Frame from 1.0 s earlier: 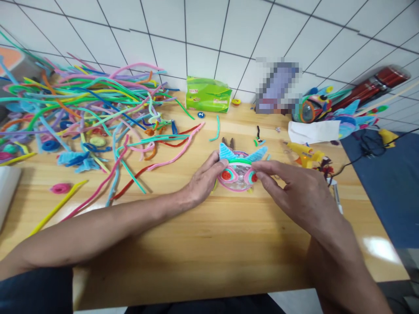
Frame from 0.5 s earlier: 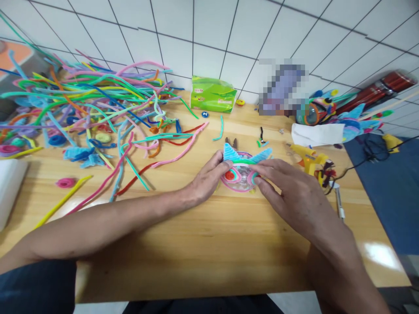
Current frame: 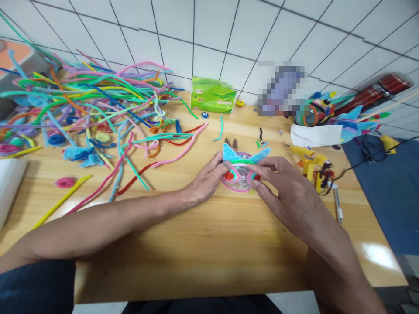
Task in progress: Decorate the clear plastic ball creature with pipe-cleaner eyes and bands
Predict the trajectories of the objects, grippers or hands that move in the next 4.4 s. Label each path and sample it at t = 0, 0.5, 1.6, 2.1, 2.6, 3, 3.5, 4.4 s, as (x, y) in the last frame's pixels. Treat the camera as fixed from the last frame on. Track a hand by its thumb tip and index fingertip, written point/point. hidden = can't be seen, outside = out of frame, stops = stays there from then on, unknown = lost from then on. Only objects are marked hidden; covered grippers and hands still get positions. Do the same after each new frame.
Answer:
left hand: (232, 163)/(236, 160) (232, 163)/(240, 153) (235, 162)/(236, 152) (251, 186)/(236, 155) (252, 191)/(237, 157) (252, 190)/(238, 158) (251, 191)/(239, 158) (232, 160)/(240, 156)
right hand: (258, 179)/(246, 171) (256, 179)/(243, 169) (259, 179)/(254, 169) (260, 179)/(255, 177) (258, 179)/(255, 177) (258, 178)/(255, 175) (258, 177)/(252, 175) (260, 175)/(251, 171)

